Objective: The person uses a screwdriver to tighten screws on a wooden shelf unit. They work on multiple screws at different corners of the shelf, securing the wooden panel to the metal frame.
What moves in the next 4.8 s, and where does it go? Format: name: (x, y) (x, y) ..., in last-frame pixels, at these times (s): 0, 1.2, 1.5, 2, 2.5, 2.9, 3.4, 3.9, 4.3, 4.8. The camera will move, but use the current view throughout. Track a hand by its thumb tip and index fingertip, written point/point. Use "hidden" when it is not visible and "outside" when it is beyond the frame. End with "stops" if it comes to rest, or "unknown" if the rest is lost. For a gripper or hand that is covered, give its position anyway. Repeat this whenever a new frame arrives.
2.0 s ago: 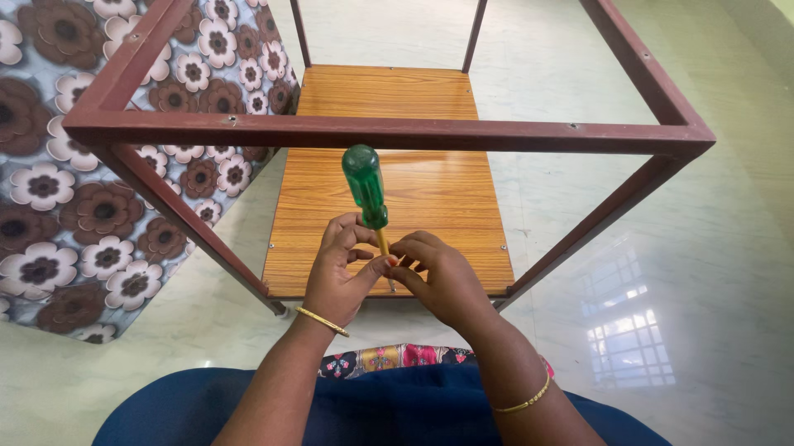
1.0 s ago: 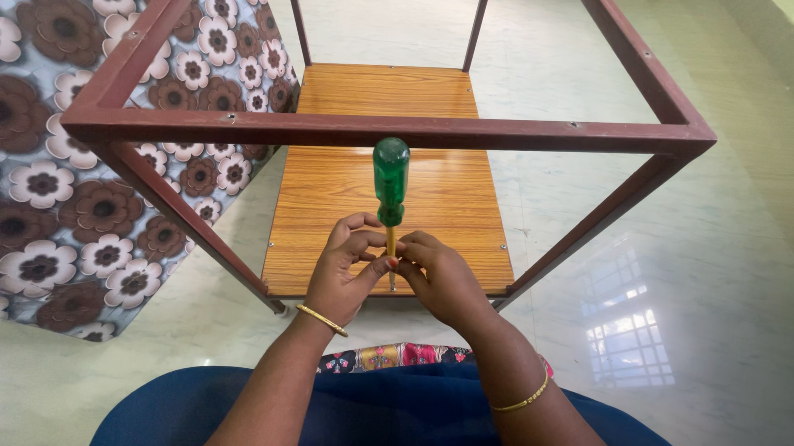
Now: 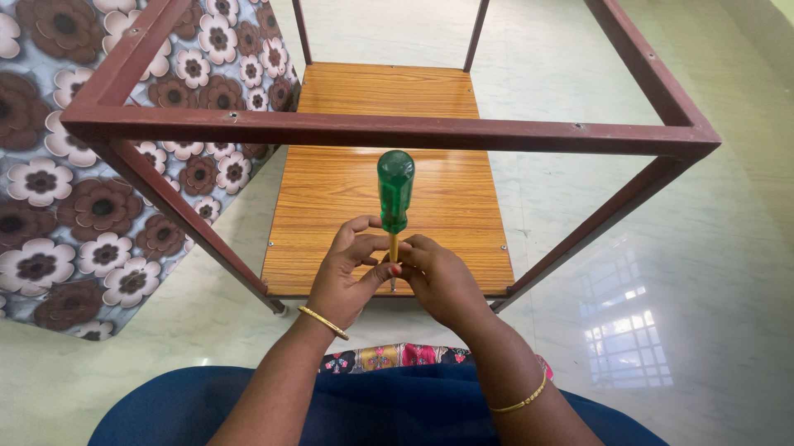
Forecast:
left hand: (402, 268)/(404, 245) (408, 270)/(394, 246) (404, 268)/(400, 246) (399, 263)/(400, 245) (386, 284)/(385, 269) (392, 296)/(389, 281) stops

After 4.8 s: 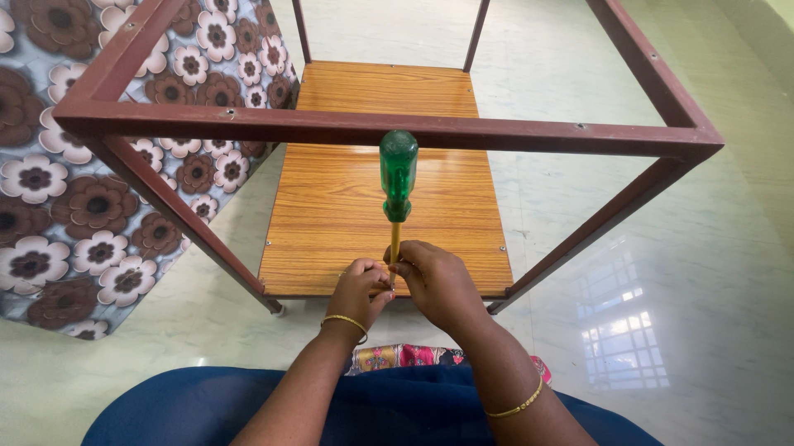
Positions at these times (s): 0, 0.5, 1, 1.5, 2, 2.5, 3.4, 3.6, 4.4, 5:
green-handled screwdriver with yellow shaft: (397, 216) (396, 217) (396, 220) (398, 220) (403, 220) (401, 222) (403, 221) (406, 222) (411, 225) (412, 225)
left hand: (391, 297)/(386, 284) (393, 297)/(386, 283) (394, 298)/(389, 285) (393, 301)/(391, 286) (395, 299)/(393, 288) (395, 299)/(393, 288) (377, 275)/(383, 259) (393, 281)/(396, 264) (401, 286)/(392, 275) (402, 285)/(399, 275)

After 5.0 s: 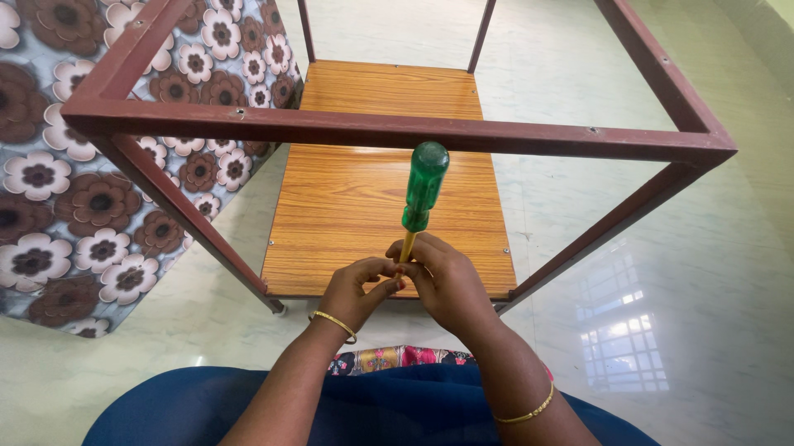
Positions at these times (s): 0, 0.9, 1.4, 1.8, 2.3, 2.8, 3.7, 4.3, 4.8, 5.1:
green-handled screwdriver with yellow shaft: (414, 223) (233, 289) (270, 284) (278, 282) (279, 282) (281, 281) (284, 277) stops
left hand: (403, 283)/(401, 273) (346, 274)/(340, 274) (356, 271)/(354, 272) (359, 269)/(358, 270) (359, 268)/(358, 268) (365, 270)/(363, 271) (368, 274)/(365, 272) stops
right hand: (404, 266)/(394, 253) (417, 273)/(406, 265) (425, 261)/(411, 261) (427, 263)/(421, 265) (441, 279)/(444, 281) (449, 317)/(445, 307) (433, 297)/(432, 291) (417, 317)/(406, 313) (415, 327)/(415, 301) (403, 323)/(406, 307)

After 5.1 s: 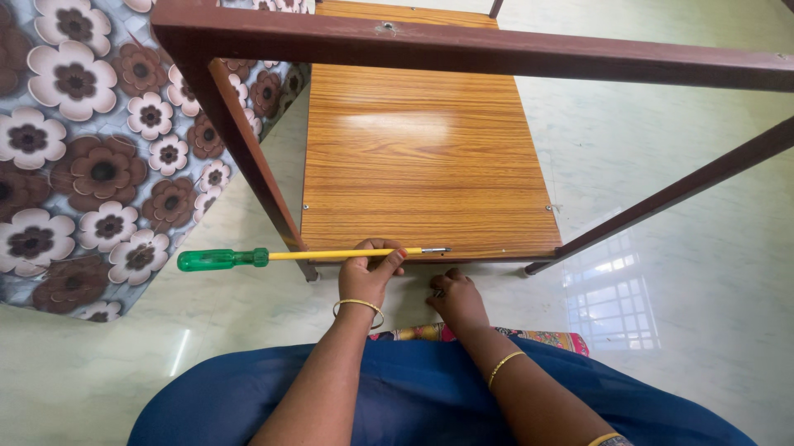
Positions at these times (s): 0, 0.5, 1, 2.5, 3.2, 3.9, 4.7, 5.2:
green-handled screwdriver with yellow shaft: (311, 254) (309, 255) (310, 256) (241, 293) (80, 358) (47, 379) (22, 401) (25, 396)
bunch of small dark screws: (439, 292) (450, 290) (462, 287) hidden (379, 314) hidden hidden (234, 290)
left hand: (402, 250)/(398, 249) (403, 250)/(397, 249) (404, 250)/(397, 249) (355, 262)/(349, 259) (214, 267)/(209, 269) (143, 270)/(137, 274) (105, 278)/(105, 282) (107, 276)/(106, 281)
right hand: (430, 301)/(432, 284) (438, 293)/(440, 287) (458, 270)/(458, 275) (450, 277)/(449, 281) (379, 284)/(366, 295) (279, 293)/(272, 301) (241, 301)/(223, 299) (241, 287)/(228, 278)

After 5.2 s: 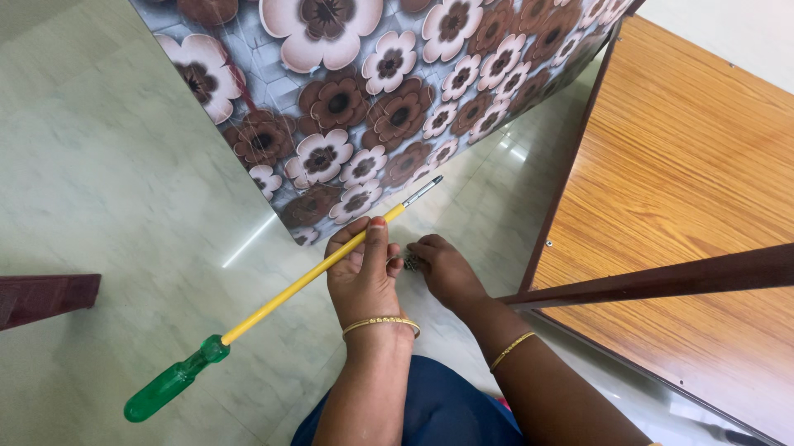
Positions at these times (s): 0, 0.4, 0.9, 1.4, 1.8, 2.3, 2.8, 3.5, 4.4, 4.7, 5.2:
green-handled screwdriver with yellow shaft: (284, 295) (283, 293) (328, 224) (501, 185) (572, 166) (546, 165) (608, 205) outside (564, 231) (548, 225) (506, 234)
maroon metal table frame with wooden shelf: (701, 198) (701, 198) (701, 198) (747, 238) (751, 219) (742, 216) (784, 220) outside outside outside outside
left hand: (376, 222)/(366, 223) (384, 221)/(370, 219) (440, 221)/(432, 220) (570, 182)/(579, 165) (634, 164)/(651, 158) (609, 162)/(626, 157) (684, 214)/(680, 204) outside (612, 238)/(608, 231) (594, 232)/(588, 226) (543, 245)/(543, 243)
right hand: (418, 263)/(410, 248) (431, 265)/(412, 246) (605, 310)/(585, 288) outside outside outside outside outside outside outside outside

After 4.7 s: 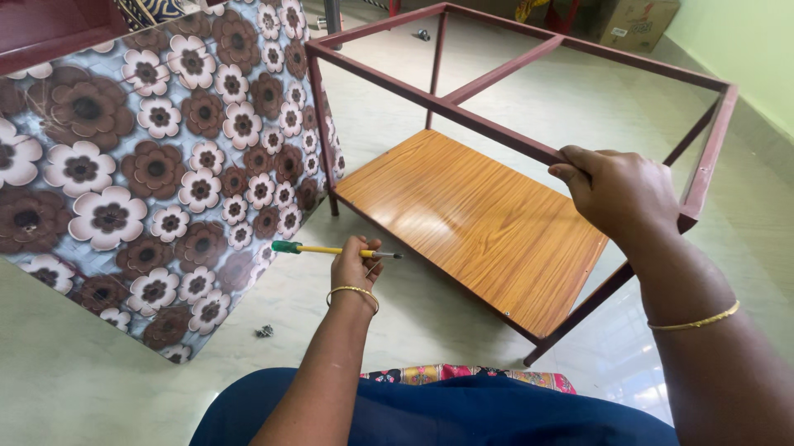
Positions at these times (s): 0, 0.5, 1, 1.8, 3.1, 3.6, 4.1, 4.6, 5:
green-handled screwdriver with yellow shaft: (334, 250) (319, 270) (337, 273) (403, 271) (413, 258) (398, 266) (390, 269) (384, 267) (384, 265)
maroon metal table frame with wooden shelf: (478, 180) (445, 187) (453, 196) (453, 196) (446, 193) (436, 208) (440, 209) (424, 207) (424, 207)
left hand: (361, 241)/(362, 240) (347, 265)/(350, 265) (373, 279)/(372, 279) (332, 271)/(344, 263) (306, 263)/(291, 253) (300, 261)/(295, 276) (319, 267)/(310, 277) (319, 259)/(305, 255) (351, 278)/(361, 270)
right hand: (552, 169)/(563, 162) (610, 168)/(616, 170) (518, 213)/(512, 220) (374, 277)/(373, 235) (392, 265)/(393, 260) (376, 276)/(377, 271) (370, 282)/(374, 277) (362, 282)/(366, 276) (360, 279)/(365, 273)

